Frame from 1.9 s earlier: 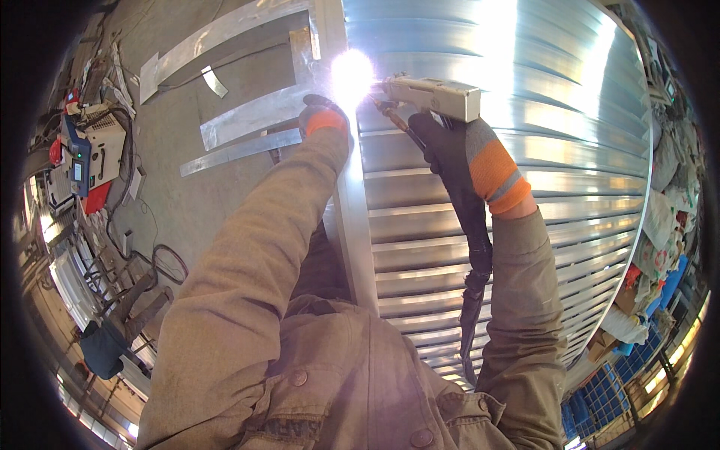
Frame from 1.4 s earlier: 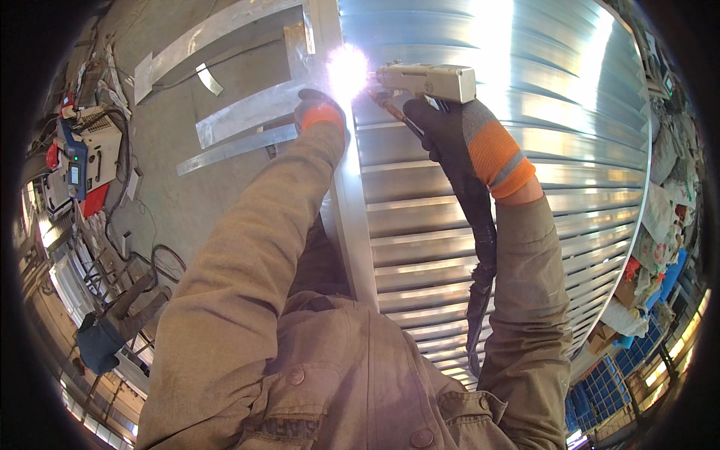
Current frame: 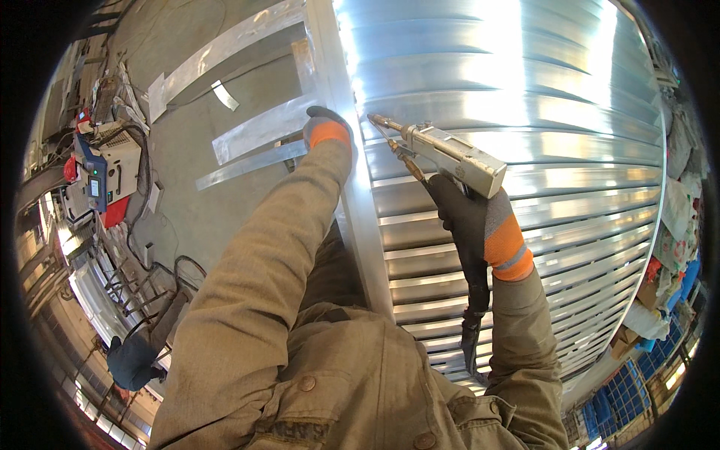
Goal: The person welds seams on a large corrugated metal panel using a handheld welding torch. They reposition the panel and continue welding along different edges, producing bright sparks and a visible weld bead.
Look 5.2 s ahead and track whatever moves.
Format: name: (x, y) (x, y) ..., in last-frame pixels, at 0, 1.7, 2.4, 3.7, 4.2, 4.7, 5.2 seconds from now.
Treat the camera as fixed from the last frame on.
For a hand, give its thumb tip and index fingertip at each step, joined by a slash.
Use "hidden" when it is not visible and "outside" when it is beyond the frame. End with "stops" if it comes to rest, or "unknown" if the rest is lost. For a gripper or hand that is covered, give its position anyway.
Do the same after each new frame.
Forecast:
handheld laser welding torch: (452, 157) (427, 103) (425, 99) (447, 173) (445, 170) (445, 165) (442, 156)
left hand: (327, 130)/(319, 131) (335, 139)/(325, 112) (330, 135)/(325, 114) (324, 133)/(320, 133) (340, 121)/(322, 112) (346, 126)/(321, 118) (333, 127)/(328, 127)
right hand: (436, 178)/(435, 182) (403, 120)/(413, 122) (405, 122)/(415, 128) (427, 197)/(431, 196) (425, 190)/(431, 187) (424, 189)/(435, 192) (420, 179)/(429, 181)

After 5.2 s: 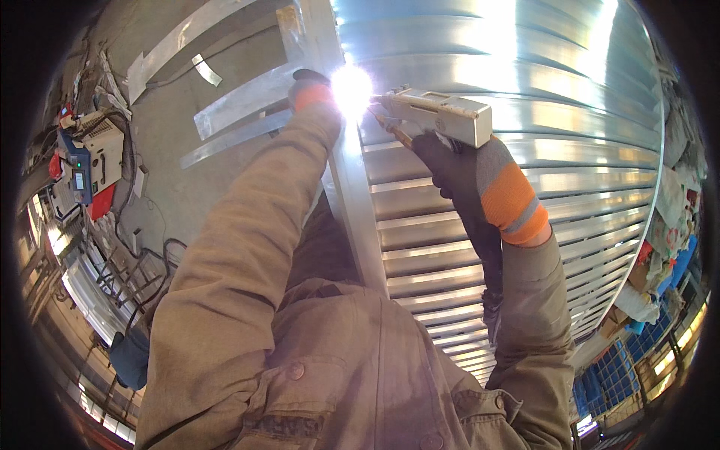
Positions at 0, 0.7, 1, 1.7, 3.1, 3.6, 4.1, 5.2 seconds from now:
handheld laser welding torch: (438, 116) (451, 124) (458, 180) (442, 185) (432, 187) (438, 176) (446, 176) (437, 191)
right hand: (414, 139)/(423, 143) (430, 152)/(435, 153) (436, 204)/(438, 191) (425, 212)/(423, 195) (418, 208)/(421, 195) (419, 200)/(424, 191) (427, 200)/(428, 189) (419, 213)/(417, 198)

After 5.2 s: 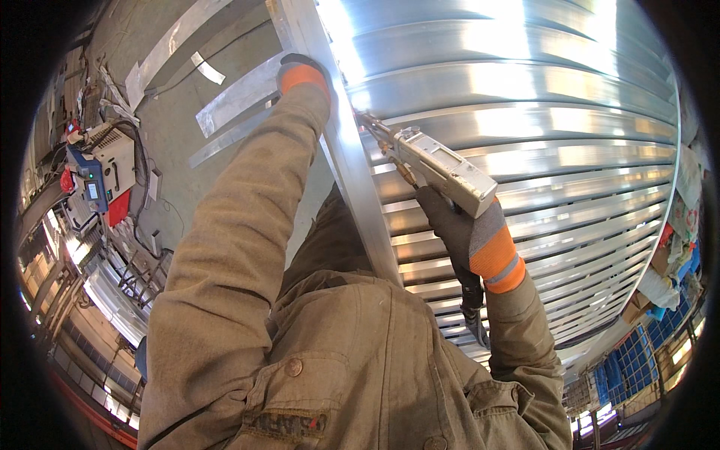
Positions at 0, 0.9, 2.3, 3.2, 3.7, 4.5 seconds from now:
handheld laser welding torch: (442, 170) (444, 165) (456, 211) (451, 171) stops
right hand: (423, 194)/(422, 179) (418, 195)/(422, 181) (438, 238)/(438, 219) (430, 195)/(430, 179) (429, 190)/(431, 171) (427, 189)/(433, 170)

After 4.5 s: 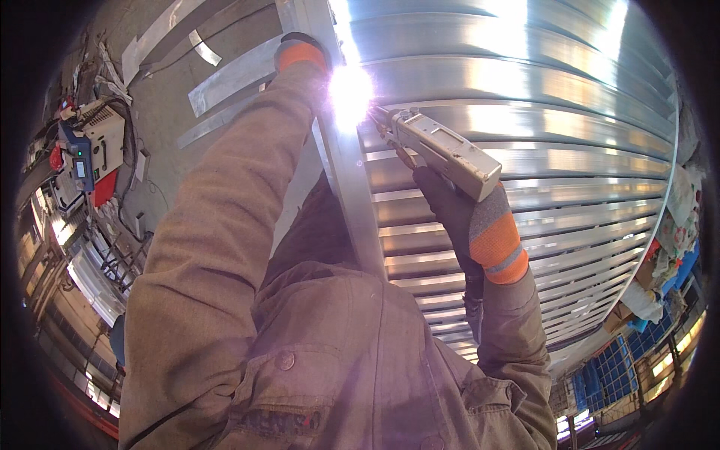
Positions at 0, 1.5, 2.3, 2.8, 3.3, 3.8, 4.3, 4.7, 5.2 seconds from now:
handheld laser welding torch: (444, 154) (434, 135) (446, 203) (449, 191) (442, 162) (439, 156) (437, 151) stops
left hand: (310, 55)/(306, 56) (294, 48)/(292, 51) (288, 55)/(283, 52) (287, 56)/(282, 50) (288, 54)/(283, 50) (308, 54)/(298, 52) stops
right hand: (417, 175)/(425, 157) (411, 162)/(419, 142) (425, 227)/(427, 201) (425, 217)/(426, 191) (418, 188)/(417, 170) (416, 180)/(420, 160) (415, 179)/(416, 158) (414, 174)/(417, 155) (413, 180)/(407, 157)

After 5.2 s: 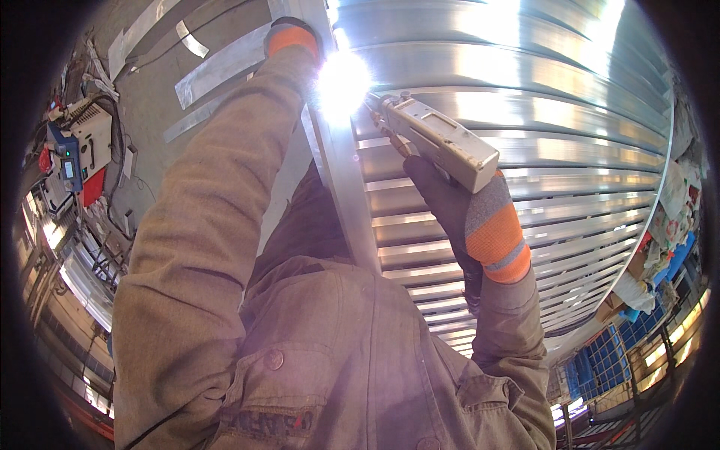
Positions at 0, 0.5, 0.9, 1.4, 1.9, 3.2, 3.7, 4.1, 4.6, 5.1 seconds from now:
handheld laser welding torch: (439, 142) (458, 171) (451, 193) (444, 187) (443, 186) (446, 190) (448, 182) (456, 180) (447, 237) (442, 232)
left hand: (301, 44)/(292, 40) (286, 50)/(281, 46) (281, 49)/(276, 44) (274, 48)/(269, 41) (291, 42)/(284, 40) (288, 46)/(282, 41) (285, 43)/(281, 40) (288, 46)/(284, 42) (288, 46)/(282, 38) (283, 48)/(277, 38)
right hand: (413, 173)/(407, 149) (431, 201)/(435, 179) (431, 217)/(433, 196) (423, 212)/(424, 185) (424, 210)/(423, 185) (428, 215)/(428, 187) (429, 209)/(427, 187) (437, 211)/(435, 187) (431, 261)/(433, 235) (426, 254)/(426, 228)

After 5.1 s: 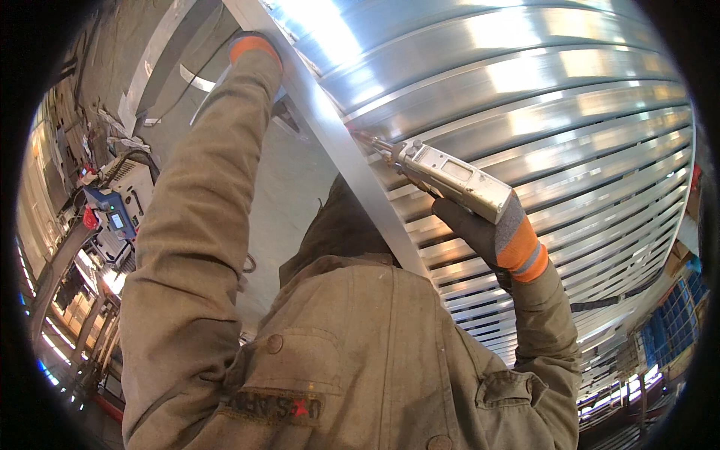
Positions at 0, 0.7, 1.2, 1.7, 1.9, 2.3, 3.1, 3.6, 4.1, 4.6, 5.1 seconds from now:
left hand: (266, 58)/(259, 52) (264, 57)/(258, 49) (263, 55)/(257, 49) (267, 58)/(259, 49) (269, 54)/(261, 46) (267, 52)/(260, 47) (266, 56)/(258, 50) (268, 54)/(260, 48) (268, 55)/(260, 49) (269, 42)/(264, 39) (269, 50)/(262, 44)

